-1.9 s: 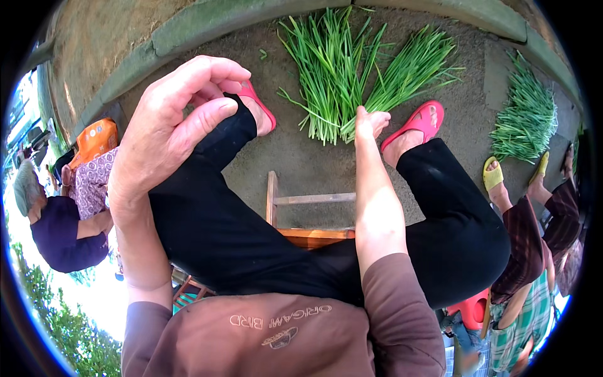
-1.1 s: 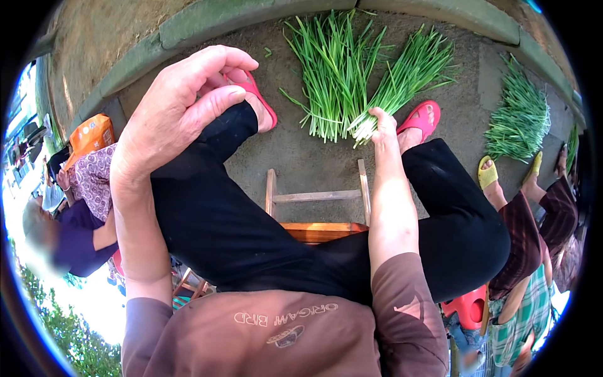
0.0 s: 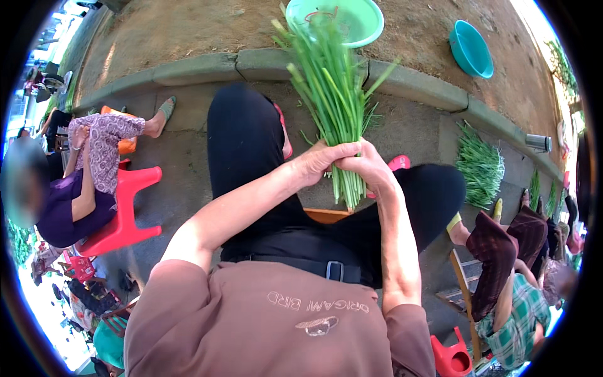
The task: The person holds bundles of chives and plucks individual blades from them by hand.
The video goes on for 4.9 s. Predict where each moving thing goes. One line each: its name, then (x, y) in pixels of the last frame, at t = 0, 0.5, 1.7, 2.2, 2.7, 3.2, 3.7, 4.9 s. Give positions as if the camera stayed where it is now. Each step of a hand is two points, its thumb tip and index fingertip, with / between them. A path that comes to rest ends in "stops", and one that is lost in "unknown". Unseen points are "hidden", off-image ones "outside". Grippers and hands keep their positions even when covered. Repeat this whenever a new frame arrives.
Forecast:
large bunch of chives: (335, 108) (325, 151) (282, 167) (285, 162) (255, 104) (224, 78) (199, 86) (196, 60)
handful of chives: hidden hidden hidden (343, 169) (412, 118) (346, 126) hidden hidden
left hand: (357, 146)/(362, 141) (343, 179)/(340, 148) (319, 190)/(331, 171) (325, 188)/(333, 171) (268, 131)/(280, 91) (236, 91)/(249, 59) (230, 105)/(245, 72) (228, 107)/(242, 81)
right hand: (340, 154)/(335, 140) (312, 205)/(315, 175) (316, 202)/(320, 176) (331, 194)/(328, 179) (400, 131)/(400, 136) (332, 151)/(345, 149) (357, 129)/(364, 108) (355, 300)/(353, 295)

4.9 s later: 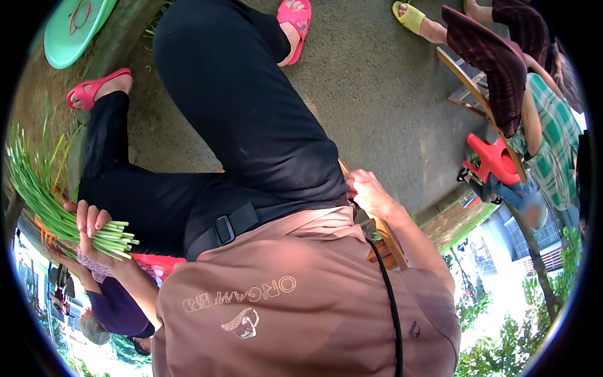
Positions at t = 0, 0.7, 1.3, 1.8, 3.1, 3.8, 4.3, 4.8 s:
large bunch of chives: (55, 207) (58, 213) (56, 218) (86, 242) (178, 185) (174, 225) (149, 273) (138, 277)
left hand: (86, 236)/(69, 202) (90, 239)/(72, 207) (90, 239)/(73, 208) (164, 290)/(151, 270) (209, 279)/(204, 258) (221, 288)/(218, 269) (123, 302)/(123, 270) (47, 285)/(47, 247)
right hand: (350, 192)/(345, 187) (370, 188)/(367, 182) (378, 178)/(378, 172) (360, 168)/(354, 164) (359, 153)/(357, 156) (374, 143)/(374, 144) (319, 163)/(314, 164) (313, 141)/(300, 122)

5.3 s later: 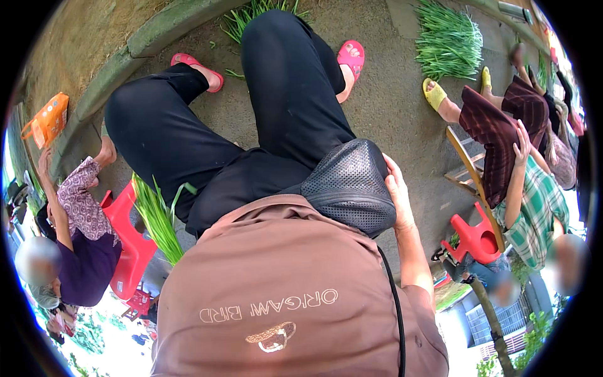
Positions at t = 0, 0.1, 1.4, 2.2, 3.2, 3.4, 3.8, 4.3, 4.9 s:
large bunch of chives: (158, 217) (155, 218) (95, 178) (284, 106) (222, 129) (216, 139) (243, 138) (218, 140) (198, 157)
left hand: (96, 231)/(99, 209) (129, 246)/(130, 230) (154, 199)/(137, 163) (246, 207)/(248, 181) (224, 229)/(222, 206) (228, 228)/(227, 203) (235, 226)/(235, 198) (224, 226)/(225, 201) (226, 231)/(223, 205)
right hand: (392, 176)/(383, 155) (388, 175)/(384, 157) (396, 179)/(378, 174) (396, 172)/(372, 168) (377, 198)/(370, 176) (383, 201)/(376, 179) (392, 202)/(386, 179) (390, 177)/(373, 168) (385, 179)/(377, 180)

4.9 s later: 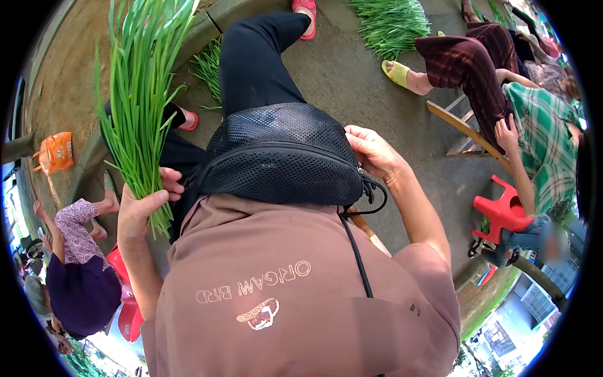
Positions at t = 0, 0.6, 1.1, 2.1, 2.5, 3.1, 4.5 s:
large bunch of chives: (141, 113) (77, 126) (52, 162) (56, 152) (77, 140) (119, 86) (146, 28)
left hand: (166, 194)/(168, 172) (133, 198)/(120, 165) (123, 216)/(106, 187) (132, 214)/(114, 181) (123, 173)/(114, 136) (137, 80)/(136, 71) (168, 51)/(168, 43)
right hand: (345, 131)/(339, 138) (371, 100)/(362, 99) (341, 104)/(325, 104) (347, 124)/(336, 122) (327, 51)/(318, 51) (152, 90)/(153, 86) (179, 55)/(180, 60)

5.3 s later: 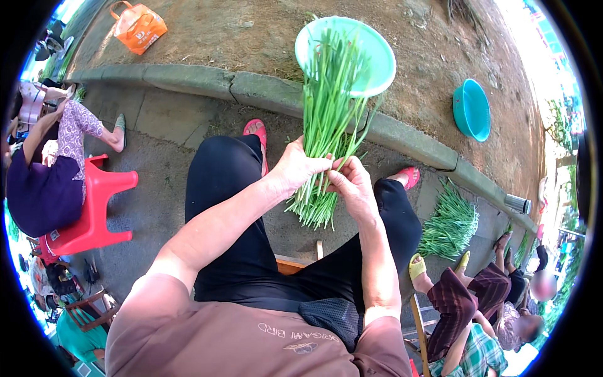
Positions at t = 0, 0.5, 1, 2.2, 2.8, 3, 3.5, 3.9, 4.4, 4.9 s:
large bunch of chives: (328, 108) (302, 108) (325, 110) (312, 108) (293, 106) (299, 102) (305, 102) (307, 107) (307, 120) (312, 116)
thin bunch of chive blades: hidden (421, 146) (344, 134) (342, 131) (413, 142) (356, 135) (351, 132) (395, 131) (363, 124) (350, 125)
left hand: (332, 161)/(330, 144) (322, 149)/(319, 135) (333, 165)/(334, 146) (328, 157)/(330, 136) (317, 143)/(314, 124) (320, 148)/(318, 128) (323, 151)/(322, 132) (326, 151)/(324, 134) (326, 148)/(322, 148) (333, 157)/(336, 149)
right hand: (332, 170)/(333, 167) (393, 159)/(396, 152) (325, 174)/(331, 163) (334, 166)/(331, 153) (394, 156)/(393, 149) (342, 162)/(342, 162) (343, 162)/(341, 161) (379, 153)/(373, 147) (358, 158)/(347, 155) (345, 159)/(335, 155)

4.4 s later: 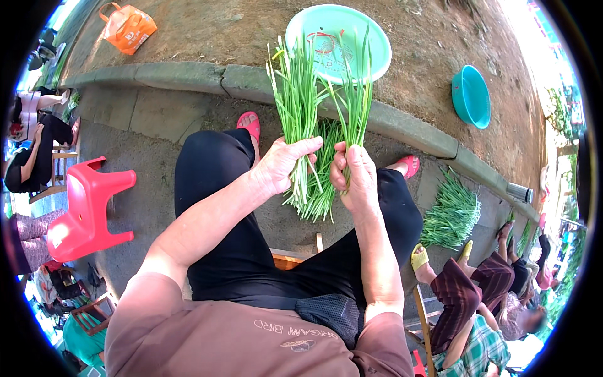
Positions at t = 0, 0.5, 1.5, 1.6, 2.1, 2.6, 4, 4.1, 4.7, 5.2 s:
large bunch of chives: (298, 111) (302, 107) (287, 96) (286, 96) (283, 97) (237, 92) (252, 83) (252, 84) (261, 91) (261, 93)
thin bunch of chive blades: (356, 113) (342, 115) (329, 126) (329, 122) (327, 114) (349, 116) (332, 121) (330, 121) (327, 129) (335, 122)
left hand: (319, 140)/(315, 139) (326, 149)/(330, 141) (316, 133)/(313, 125) (317, 133)/(313, 126) (304, 121)/(302, 118) (272, 95)/(269, 94) (291, 113)/(286, 107) stops
right hand: (353, 149)/(341, 147) (338, 150)/(328, 146) (322, 157)/(323, 153) (325, 156)/(322, 156) (336, 152)/(325, 159) (351, 151)/(342, 155) (338, 161)/(339, 160) (337, 162)/(339, 160) (332, 167)/(334, 167) (339, 164)/(332, 164)

